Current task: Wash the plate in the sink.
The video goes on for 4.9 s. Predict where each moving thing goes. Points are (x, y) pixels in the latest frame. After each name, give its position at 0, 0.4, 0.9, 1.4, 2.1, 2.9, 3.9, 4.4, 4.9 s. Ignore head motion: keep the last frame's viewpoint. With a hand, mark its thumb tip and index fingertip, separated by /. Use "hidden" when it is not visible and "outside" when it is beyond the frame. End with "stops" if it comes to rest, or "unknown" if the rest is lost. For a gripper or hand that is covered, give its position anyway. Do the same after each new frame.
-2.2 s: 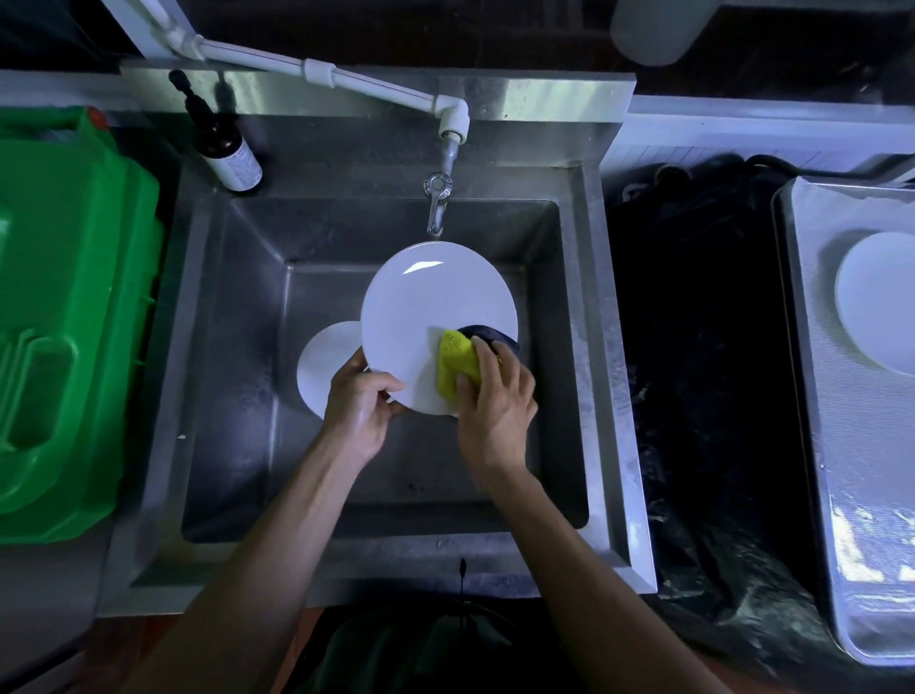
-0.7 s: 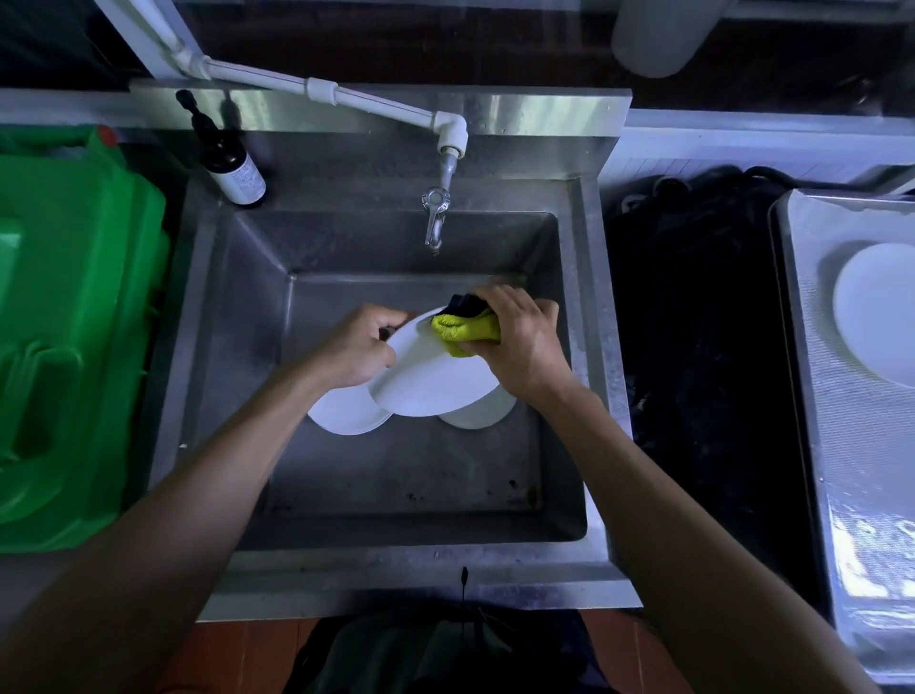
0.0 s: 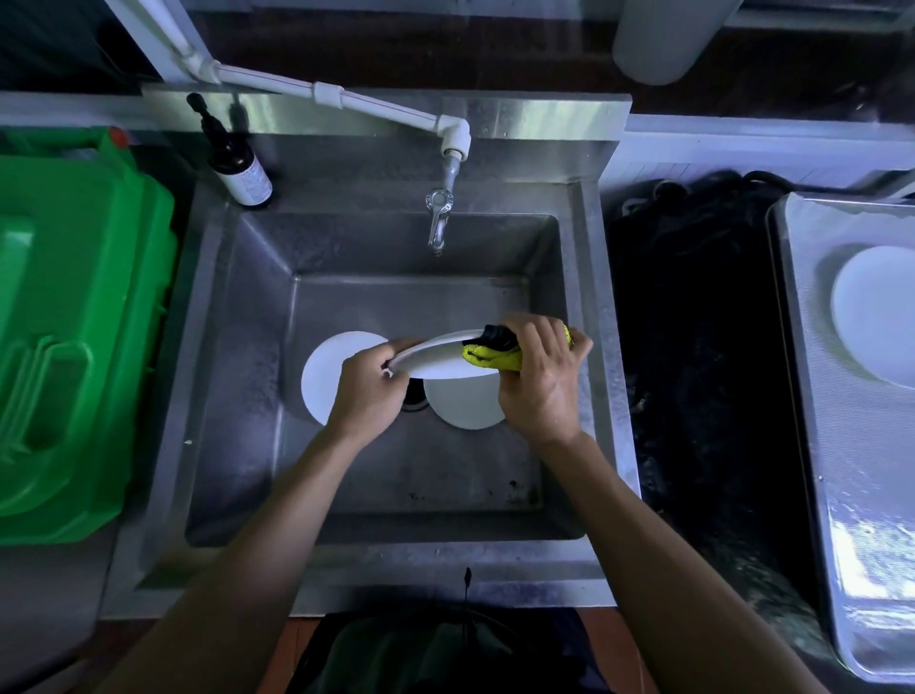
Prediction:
white plate: (443, 356) (443, 351) (446, 354) (419, 351) (407, 338) (422, 341) (447, 381) (455, 399) (449, 391)
yellow and black dishcloth: (496, 349) (493, 365) (503, 384) (443, 381) (428, 356) (459, 370) (474, 312) (420, 334) (428, 330)
left hand: (396, 376)/(435, 344) (406, 341)/(429, 364) (412, 354)/(417, 350) (397, 358)/(395, 345) (385, 349)/(389, 335) (394, 355)/(395, 338) (413, 399)/(425, 372) (433, 400)/(440, 377) (423, 400)/(432, 375)
right hand: (522, 367)/(506, 329) (518, 369)/(506, 338) (520, 402)/(504, 357) (453, 400)/(452, 342) (412, 378)/(433, 343) (446, 396)/(463, 367) (475, 312)/(484, 292) (417, 347)/(420, 318) (431, 338)/(439, 314)

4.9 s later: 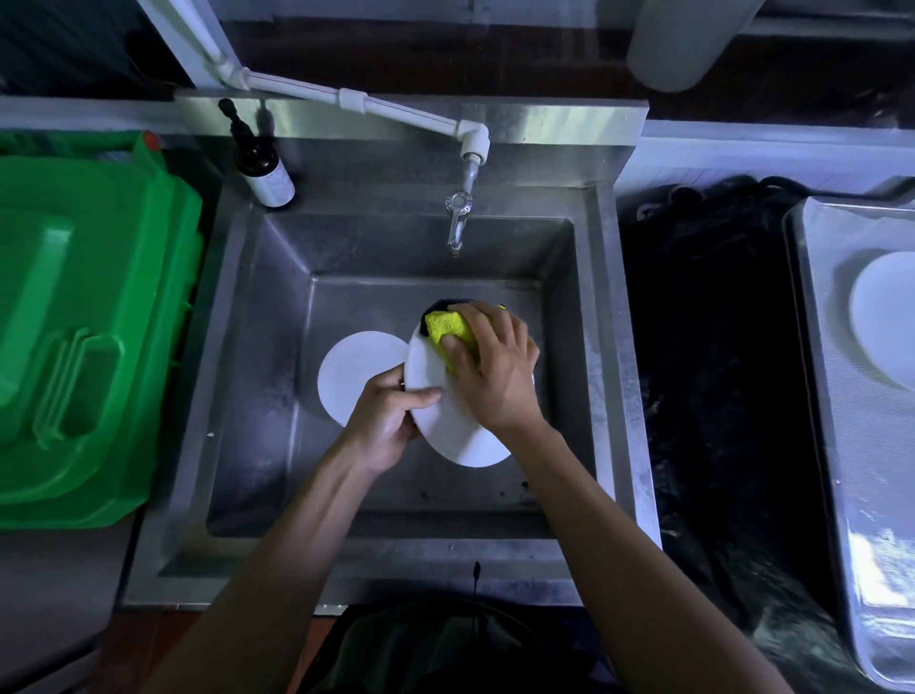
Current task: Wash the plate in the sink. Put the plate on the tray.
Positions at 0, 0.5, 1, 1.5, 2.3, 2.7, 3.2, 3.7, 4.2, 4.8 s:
white plate: (467, 388) (460, 380) (436, 352) (414, 342) (429, 370) (430, 387) (440, 378) (532, 330) (770, 293) outside
yellow and black dishcloth: (448, 328) (477, 341) (443, 365) (439, 377) (478, 352) (442, 342) (448, 361) (577, 394) (878, 431) outside
left hand: (442, 396)/(450, 372) (438, 389)/(444, 370) (412, 360)/(420, 343) (382, 350)/(391, 340) (378, 377)/(399, 362) (388, 389)/(406, 376) (416, 377)/(424, 364) (495, 352)/(477, 356) (741, 326)/(801, 326) outside
right hand: (451, 335)/(458, 312) (475, 348)/(489, 323) (436, 373)/(450, 349) (424, 394)/(447, 362) (472, 358)/(495, 323) (436, 352)/(449, 311) (434, 381)/(445, 342) (567, 398)/(581, 358) (858, 433)/(892, 395) outside

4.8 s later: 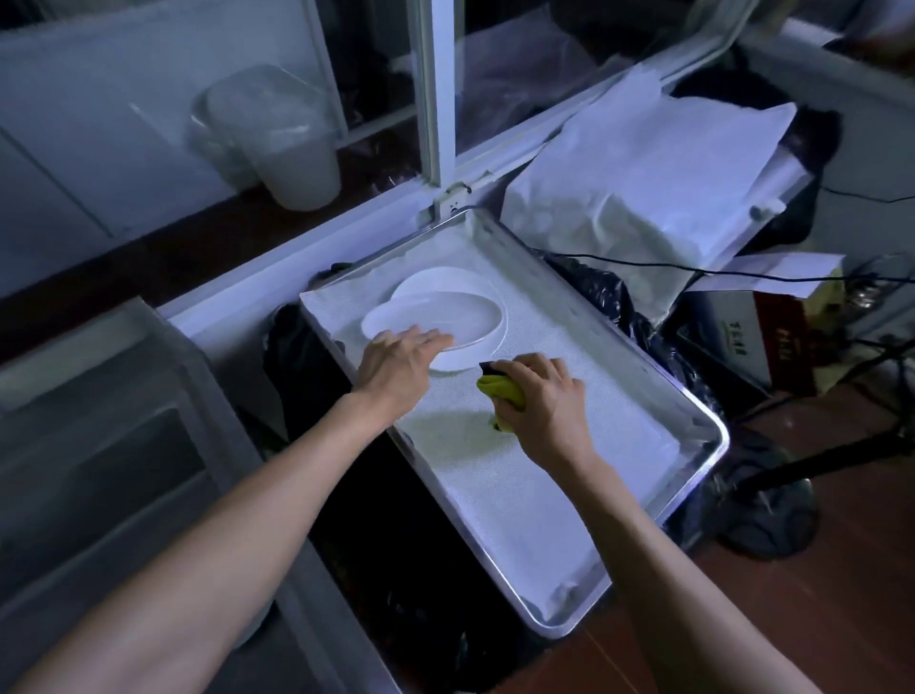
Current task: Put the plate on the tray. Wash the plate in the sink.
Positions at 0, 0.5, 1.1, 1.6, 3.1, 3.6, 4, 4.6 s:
white plate: (433, 321) (446, 307) (446, 320) stops
yellow and black dishcloth: (502, 391) (503, 389) (498, 398) (458, 395) (139, 596) (164, 578) (171, 586) (180, 608)
left hand: (408, 357)/(443, 336) (433, 351)/(461, 324) (430, 382)/(463, 342) (399, 411)/(399, 412) (128, 646)/(141, 626) (166, 624)/(163, 614) (159, 628)/(158, 619) (177, 637)/(178, 621)
right hand: (497, 399)/(492, 367) (500, 400)/(496, 367) (496, 409)/(493, 376) (454, 408)/(448, 372) (143, 607)/(129, 580) (169, 586)/(155, 563) (175, 596)/(165, 571) (185, 619)/(168, 589)

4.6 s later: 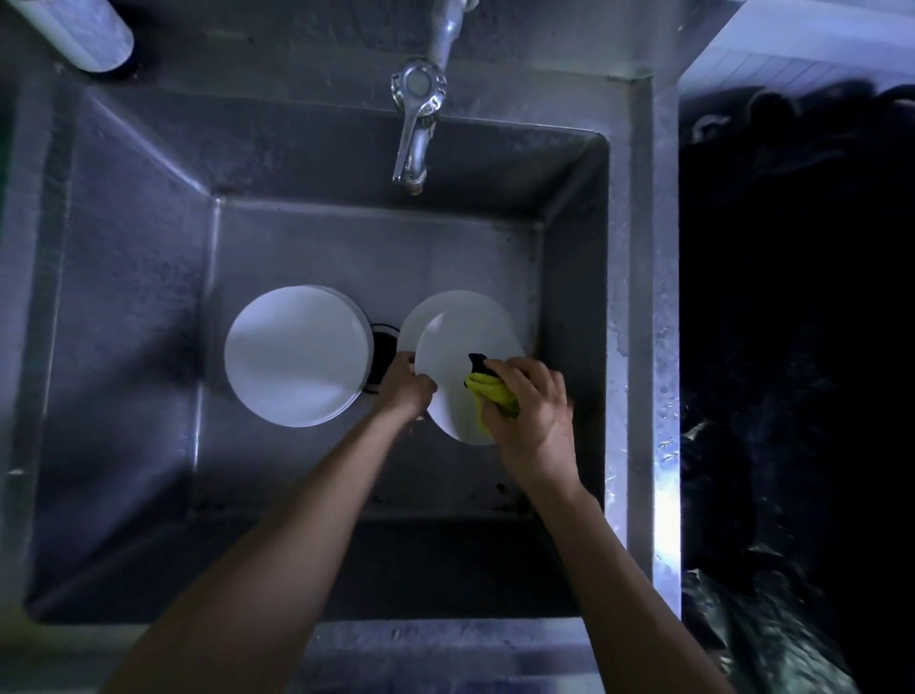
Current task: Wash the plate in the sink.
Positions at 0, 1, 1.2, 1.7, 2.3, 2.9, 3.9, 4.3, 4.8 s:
yellow and black dishcloth: (490, 389) (446, 448) (462, 454) (469, 376) (444, 278) (472, 369) (486, 357) (441, 374) (404, 420)
white plate: (473, 375) (433, 391) (457, 398) (507, 447) (478, 426) (421, 366) (442, 456) (480, 515) (458, 456)
left hand: (430, 386)/(425, 365) (372, 465)/(392, 404) (386, 473)/(404, 407) (414, 506)/(429, 434) (383, 483)/(404, 408) (357, 450)/(361, 378) (362, 523)/(380, 452) (383, 559)/(408, 488) (368, 516)/(391, 450)
right hand: (488, 404)/(489, 361) (421, 482)/(437, 403) (443, 491)/(447, 420) (450, 404)/(451, 331) (427, 298)/(441, 224) (473, 404)/(490, 342) (493, 385)/(507, 321) (436, 399)/(432, 324) (366, 468)/(361, 386)

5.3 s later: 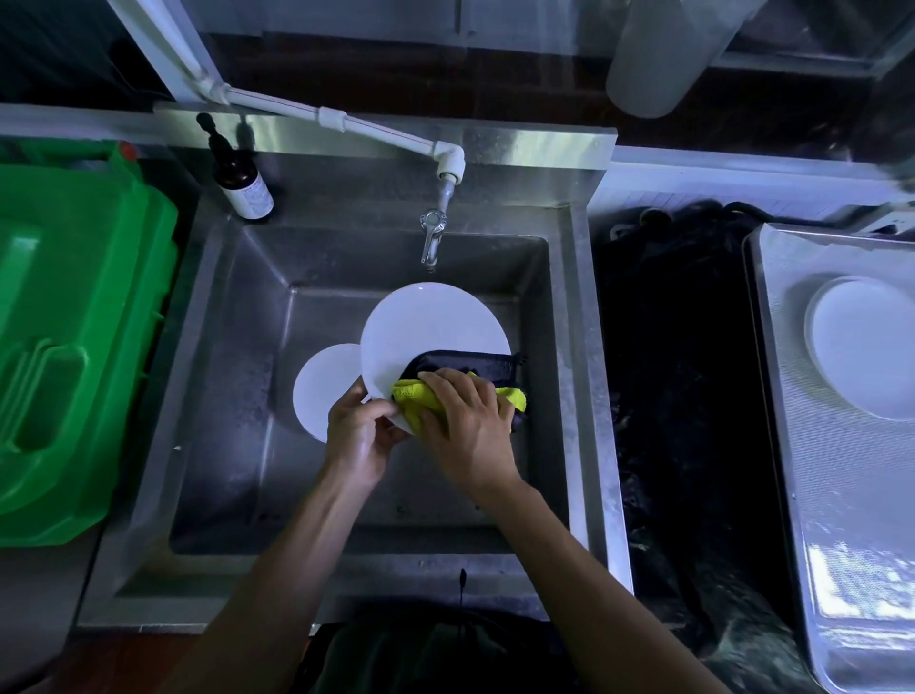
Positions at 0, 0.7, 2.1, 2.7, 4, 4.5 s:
yellow and black dishcloth: (449, 388) (471, 361) (447, 361) (493, 369) (494, 392) (452, 379)
white plate: (435, 363) (426, 353) (425, 406) (440, 375) (423, 347) (421, 355)
left hand: (402, 413)/(404, 376) (390, 403)/(394, 365) (373, 405)/(413, 391) (396, 389)/(428, 362) (406, 358)/(400, 343) (412, 366)/(414, 349)
right hand: (421, 408)/(427, 373) (466, 374)/(483, 340) (457, 374)/(445, 332) (511, 388)/(499, 347) (492, 410)/(501, 365) (451, 387)/(467, 344)

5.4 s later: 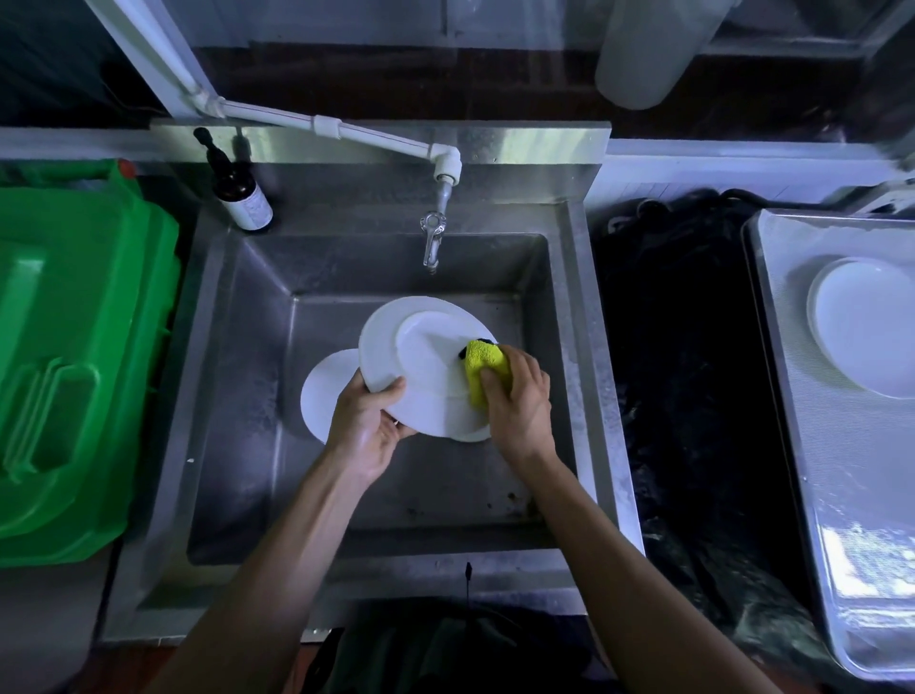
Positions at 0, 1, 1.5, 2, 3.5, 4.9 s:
yellow and black dishcloth: (485, 368) (436, 332) (421, 363) (451, 358) (479, 363) (391, 355)
white plate: (430, 366) (453, 403) (442, 393) (445, 389) (410, 362) (402, 391)
left hand: (410, 381)/(407, 355) (438, 417)/(438, 385) (427, 419)/(431, 382) (424, 406)/(428, 379) (381, 383)/(384, 358) (377, 407)/(388, 380)
right hand: (488, 370)/(498, 347) (437, 334)/(442, 309) (422, 375)/(418, 346) (454, 367)/(456, 340) (479, 368)/(490, 342) (378, 379)/(384, 334)

